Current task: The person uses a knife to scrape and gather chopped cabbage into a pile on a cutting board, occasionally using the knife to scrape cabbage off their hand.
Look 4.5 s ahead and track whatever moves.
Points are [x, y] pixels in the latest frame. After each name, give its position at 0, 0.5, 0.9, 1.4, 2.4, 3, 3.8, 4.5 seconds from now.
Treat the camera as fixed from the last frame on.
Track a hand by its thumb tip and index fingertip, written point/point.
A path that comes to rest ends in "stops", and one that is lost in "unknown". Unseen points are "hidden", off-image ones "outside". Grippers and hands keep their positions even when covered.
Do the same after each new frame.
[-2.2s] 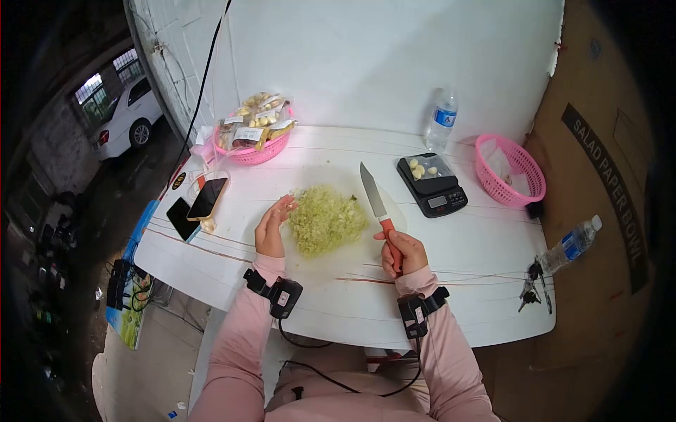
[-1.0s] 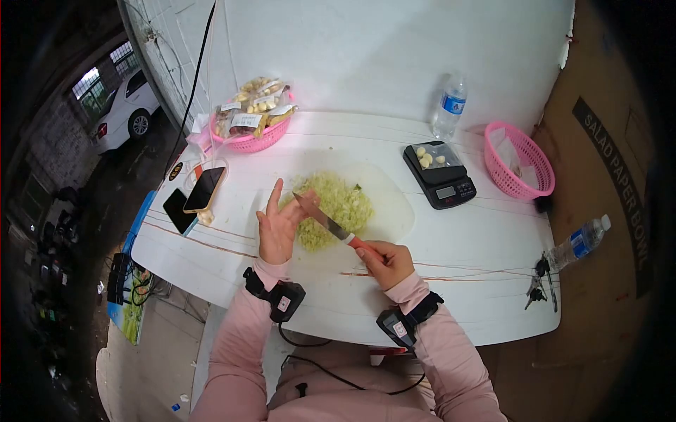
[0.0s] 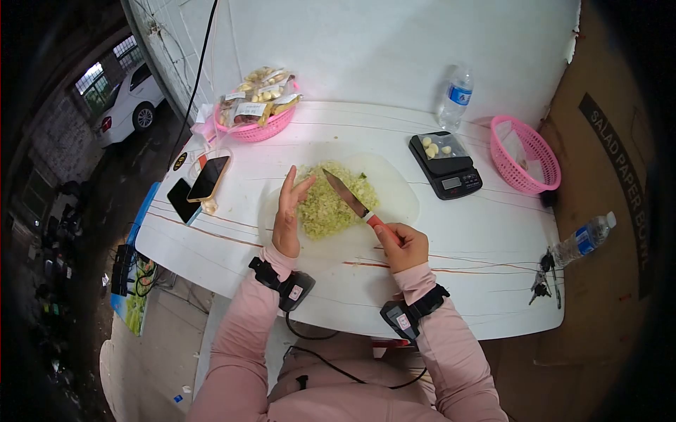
knife with orange handle: [361, 210] [362, 210] [365, 207] [361, 210] [353, 218] [367, 210] [352, 221] [366, 215]
left hand: [286, 215]/[291, 165] [288, 216]/[294, 166] [293, 216]/[298, 167] [292, 213]/[299, 168] [265, 208]/[279, 162] [287, 221]/[281, 162] [305, 227]/[286, 166] [308, 227]/[291, 168]

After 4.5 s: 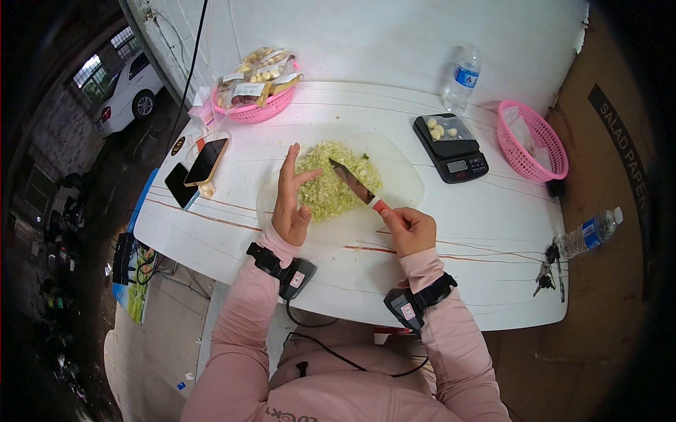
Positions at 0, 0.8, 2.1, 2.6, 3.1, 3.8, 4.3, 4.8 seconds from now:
left hand: [306, 209]/[290, 147] [235, 186]/[270, 142] [218, 178]/[273, 144] [221, 177]/[278, 145] [222, 178]/[281, 143] [230, 180]/[292, 144] [243, 185]/[293, 146] [247, 189]/[289, 148]

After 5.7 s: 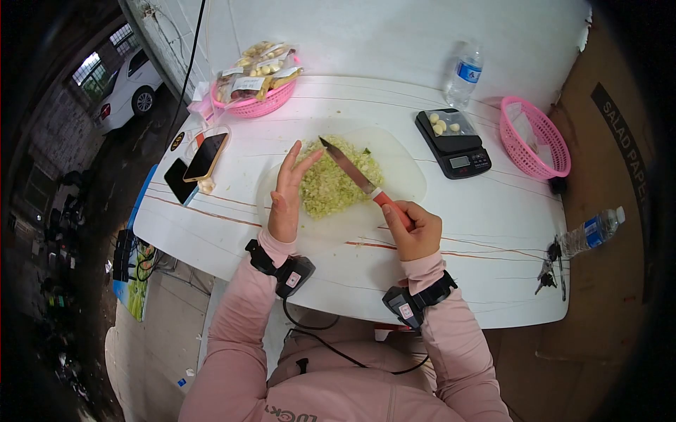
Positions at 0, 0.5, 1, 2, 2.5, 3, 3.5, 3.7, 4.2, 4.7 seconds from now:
right hand: [386, 207]/[389, 207] [387, 208]/[390, 205] [383, 210]/[388, 208] [386, 208]/[393, 205] [387, 207]/[391, 205] [383, 206]/[377, 217] [387, 203]/[377, 229] [388, 202]/[378, 228] [397, 198]/[384, 223] [385, 208]/[388, 203]

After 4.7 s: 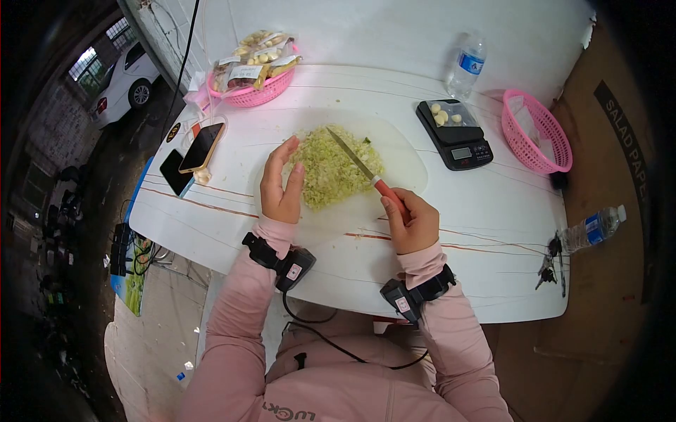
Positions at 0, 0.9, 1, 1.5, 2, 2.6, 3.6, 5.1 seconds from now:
knife with orange handle: [371, 175] [337, 226] [341, 218] [375, 203] [407, 231] [440, 271] [423, 255] [405, 258]
left hand: [296, 165]/[292, 137] [233, 158]/[245, 145] [232, 158]/[244, 144] [238, 157]/[249, 143] [242, 152]/[255, 139] [235, 152]/[251, 138] [253, 157]/[274, 141] [266, 160]/[286, 145]
right hand: [387, 199]/[389, 194] [369, 237]/[358, 221] [371, 234]/[361, 222] [404, 216]/[401, 201] [441, 239]/[440, 223] [471, 271]/[465, 257] [453, 253]/[445, 237] [436, 257]/[428, 244]

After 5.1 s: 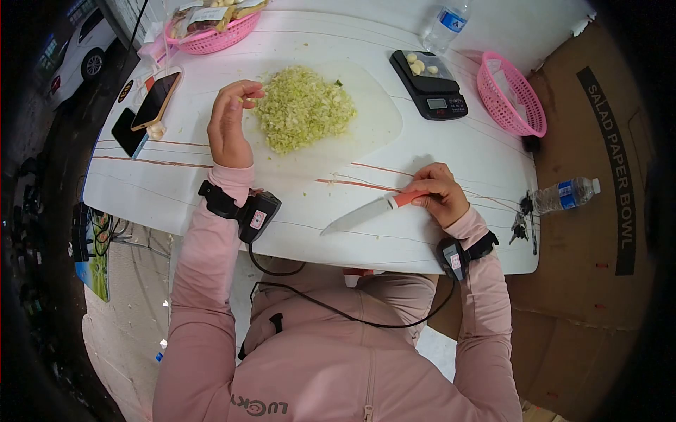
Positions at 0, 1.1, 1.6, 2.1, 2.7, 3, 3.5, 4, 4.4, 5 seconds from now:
knife with orange handle: [381, 206] [379, 165] [381, 150] [366, 141] [355, 110] [355, 122] [338, 145] [345, 139] [345, 140] [341, 146]
left hand: [231, 98]/[253, 83] [235, 94]/[258, 86] [233, 97]/[258, 85] [244, 96]/[258, 85] [276, 110]/[279, 96] [270, 106]/[275, 92] [242, 87]/[258, 78] [216, 69]/[230, 64] [253, 78]/[254, 63] [261, 84]/[249, 52]
right hand: [413, 205]/[406, 191] [413, 168]/[405, 153] [413, 160]/[408, 144] [399, 150]/[396, 134] [390, 132]/[392, 115] [391, 134]/[393, 125] [373, 146]/[373, 140] [381, 140]/[380, 139] [380, 140]/[380, 139] [376, 144]/[376, 142]

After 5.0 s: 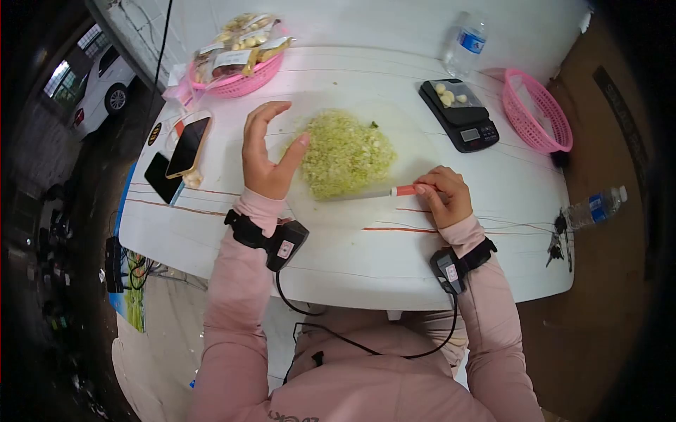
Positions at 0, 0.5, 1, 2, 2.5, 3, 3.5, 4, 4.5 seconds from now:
knife with orange handle: [384, 193] [381, 207] [392, 180] [380, 193] stops
left hand: [300, 138]/[284, 104] [315, 145]/[305, 110] [310, 145]/[303, 110] [345, 197]/[330, 122] [344, 202]/[328, 123] [348, 200]/[330, 122] [348, 196]/[320, 117] [339, 190]/[304, 109] [301, 169]/[253, 104]
right hand: [418, 189]/[418, 186] [412, 196]/[414, 193] [423, 178]/[424, 178] [412, 191]/[415, 185] [407, 200]/[411, 185] [409, 200]/[408, 184] stops

